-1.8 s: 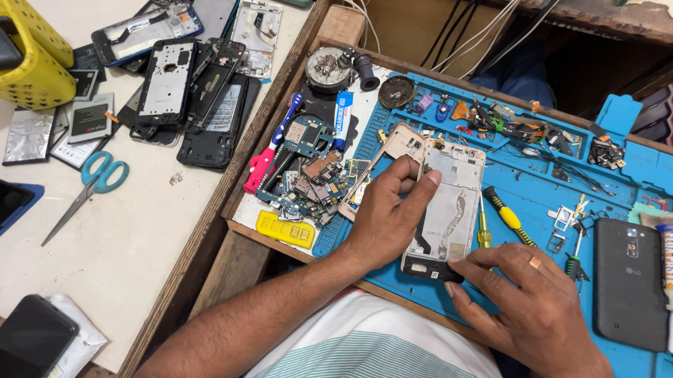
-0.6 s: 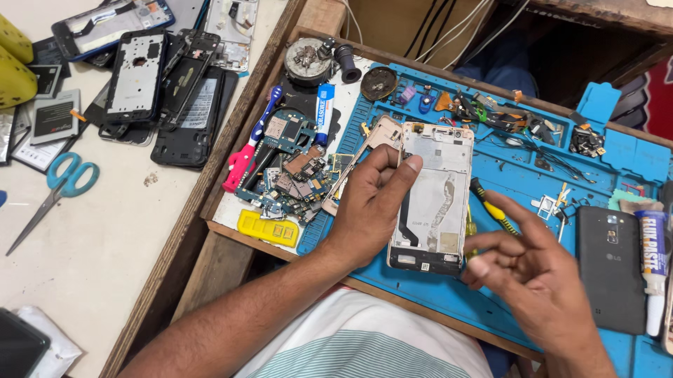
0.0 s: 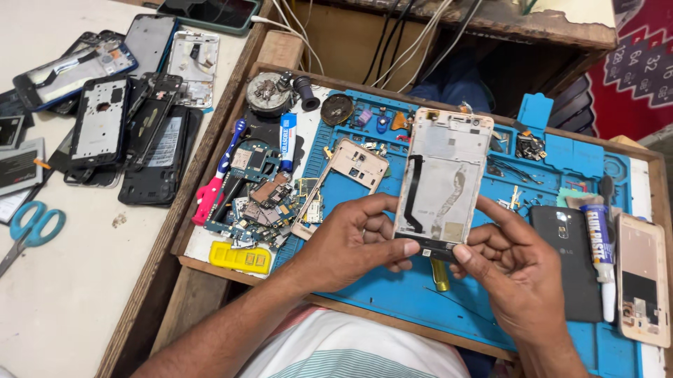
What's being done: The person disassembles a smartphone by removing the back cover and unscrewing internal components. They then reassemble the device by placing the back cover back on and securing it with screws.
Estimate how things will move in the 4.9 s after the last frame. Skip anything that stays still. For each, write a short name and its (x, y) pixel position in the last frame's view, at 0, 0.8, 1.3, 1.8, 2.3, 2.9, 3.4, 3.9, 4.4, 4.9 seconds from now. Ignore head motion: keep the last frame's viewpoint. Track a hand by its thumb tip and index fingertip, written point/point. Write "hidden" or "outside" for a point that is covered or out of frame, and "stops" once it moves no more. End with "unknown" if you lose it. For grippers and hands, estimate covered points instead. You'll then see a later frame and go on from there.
smartphone body with screen and exposed metal chassis: (443, 183) (457, 187) (460, 184) (467, 189) (476, 187) (450, 200) (204, 32) (365, 100) (470, 174) (481, 174)
left hand: (413, 248)/(421, 219) (397, 223)/(416, 243) (421, 289)/(440, 222) (440, 283)/(451, 227) (414, 246)/(421, 246) (417, 253)/(408, 262) (195, 93)/(237, 116) (339, 165)/(345, 185) (357, 178)/(346, 173) (331, 166)/(322, 160)
right hand: (462, 251)/(471, 200) (465, 257)/(456, 223) (472, 252)/(462, 224) (465, 259)/(454, 228) (453, 260)/(455, 224) (453, 262)/(445, 239) (620, 216)/(594, 217) (426, 277)/(416, 241) (468, 248)/(468, 219) (476, 246)/(481, 218)

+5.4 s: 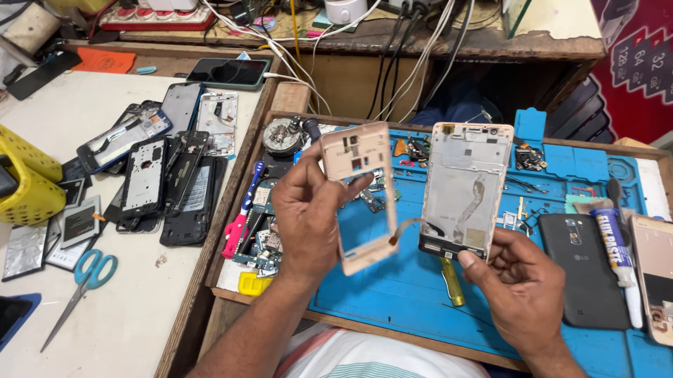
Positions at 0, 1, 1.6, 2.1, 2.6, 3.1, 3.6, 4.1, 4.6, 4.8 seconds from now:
smartphone body with screen and exposed metal chassis: (467, 191) (440, 196) (426, 215) (424, 201) (406, 214) (398, 219) (399, 224) (400, 251) (421, 301) (425, 313)
rose-gold phone back frame with battery cutout: (361, 196) (428, 228) (407, 225) (386, 238) (400, 225) (396, 226) (398, 227) (400, 252) (422, 300) (426, 313)
left hand: (336, 179)/(325, 201) (452, 195)/(404, 141) (437, 164)/(424, 144) (366, 206)/(356, 182) (354, 172)/(367, 173) (374, 175)/(367, 171) (377, 170)/(398, 154) (390, 192)/(429, 200) (444, 328)/(457, 271) (444, 351)/(464, 278)
right hand: (468, 259)/(474, 232) (440, 268)/(451, 240) (427, 271)/(428, 249) (444, 258)/(442, 243) (447, 267)/(432, 252) (449, 264)/(425, 257) (433, 279)/(421, 263) (433, 277)/(440, 274) (446, 294)/(460, 247) (465, 301)/(463, 270)

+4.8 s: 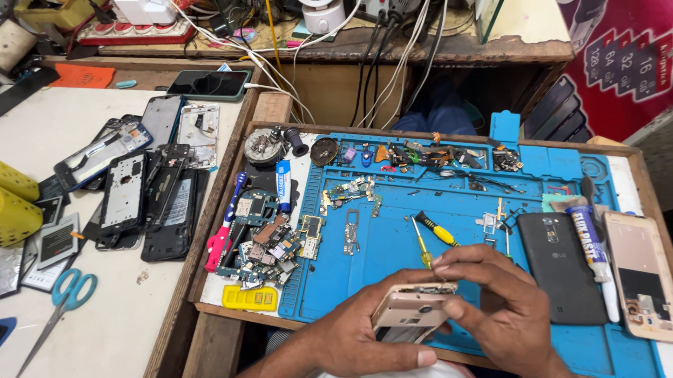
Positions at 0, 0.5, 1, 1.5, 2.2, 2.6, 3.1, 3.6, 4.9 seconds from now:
smartphone body with screen and exposed metal chassis: (408, 320) (412, 315) (408, 297) (385, 281) (373, 273) (366, 272) (368, 266) (356, 265) (398, 266)
rose-gold phone back frame with battery cutout: (408, 320) (412, 315) (408, 297) (385, 281) (374, 273) (366, 271) (369, 266) (369, 260) (398, 266)
left hand: (427, 358)/(445, 282) (416, 321)/(441, 283) (419, 316)/(437, 278) (365, 240)/(417, 255) (336, 231)/(395, 234) (314, 235)/(382, 230) (319, 234)/(384, 228) (315, 235)/(381, 226) (389, 268)/(422, 266)
right hand: (447, 305)/(444, 275) (458, 289)/(460, 246) (438, 275)/(439, 238) (386, 367)/(372, 251) (393, 343)/(382, 308) (387, 338)/(377, 302) (384, 335)/(376, 302) (387, 325)/(384, 294) (440, 264)/(446, 221)

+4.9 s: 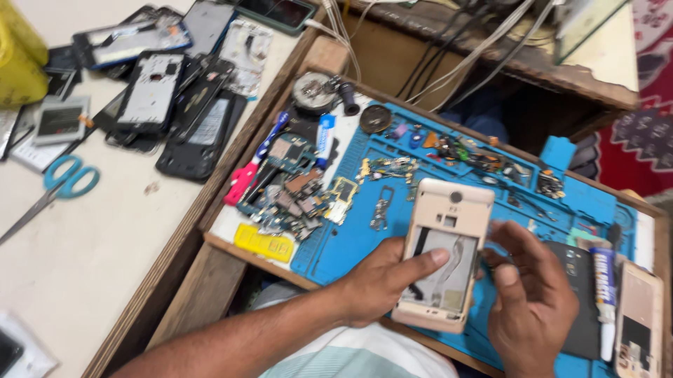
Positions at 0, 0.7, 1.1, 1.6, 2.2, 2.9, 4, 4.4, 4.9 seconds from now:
smartphone body with screen and exposed metal chassis: (444, 255) (462, 285) (415, 270) (427, 268) (426, 266) (454, 226) (481, 239) (467, 269) (475, 301)
rose-gold phone back frame with battery cutout: (444, 255) (462, 285) (415, 270) (427, 268) (426, 266) (454, 226) (481, 239) (467, 269) (478, 295)
left hand: (440, 254)/(464, 262) (461, 270)/(472, 257) (403, 201)/(415, 219) (407, 197)/(424, 215) (395, 199)/(411, 215) (427, 258)/(426, 277) (440, 279)/(429, 303) (442, 261)/(445, 279) (439, 288)/(448, 320)
right hand: (499, 266)/(510, 226) (512, 276)/(506, 264) (503, 309)/(512, 286) (450, 351)/(464, 320) (462, 281)/(459, 269) (458, 274)/(452, 268) (484, 270)/(469, 274) (505, 275)/(470, 269) (464, 262)/(448, 261)

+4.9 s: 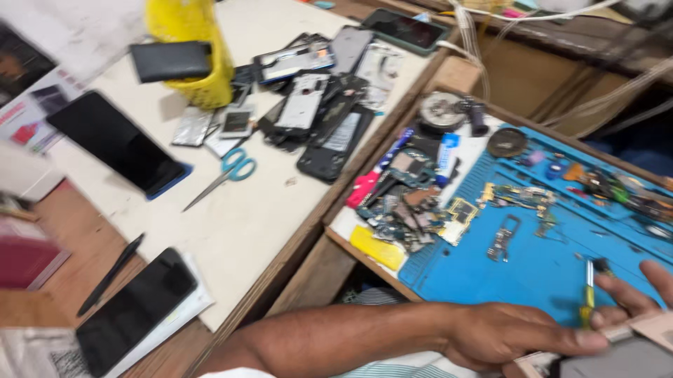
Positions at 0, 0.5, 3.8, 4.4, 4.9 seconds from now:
smartphone body with screen and exposed metal chassis: (615, 357) (604, 325) (569, 284) (655, 243) (624, 264)
rose-gold phone back frame with battery cutout: (620, 352) hidden hidden hidden (624, 264)
left hand: (563, 327)/(571, 370) (579, 322)/(601, 337) (583, 298)/(584, 301) (601, 297)/(603, 283) (616, 285)/(643, 278)
right hand: (603, 307)/(580, 302) (582, 313)/(573, 313) unknown

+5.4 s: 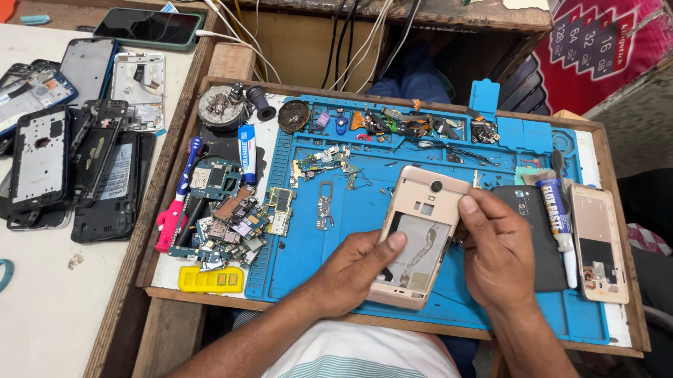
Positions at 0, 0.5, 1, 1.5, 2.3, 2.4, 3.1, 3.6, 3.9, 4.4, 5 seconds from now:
smartphone body with screen and exposed metal chassis: (417, 238) (403, 224) (417, 198) (411, 183) (448, 220) (455, 235) (414, 223) (448, 236) (465, 247) (447, 229) (455, 238)
rose-gold phone back frame with battery cutout: (417, 238) (403, 224) (417, 198) (411, 183) (448, 220) (455, 235) (414, 223) (448, 236) (465, 249) (458, 239) (469, 258)
left hand: (395, 238)/(422, 246) (369, 212)/(394, 229) (373, 215)/(384, 244) (368, 213)/(385, 241) (403, 251)/(412, 260) (403, 261)/(409, 266) (337, 199)/(342, 232) (380, 247)/(386, 243) (385, 280)/(427, 246) (410, 303)/(419, 213) (415, 309)/(420, 215)
right hand: (470, 203)/(451, 189) (442, 220)/(426, 224) (445, 222)/(430, 230) (422, 240)/(409, 248) (542, 203)/(506, 187) (555, 202)/(517, 197) (489, 205)/(462, 218) (526, 209)/(500, 211) (545, 234)/(508, 220) (475, 238)/(492, 155) (470, 264)/(496, 164)

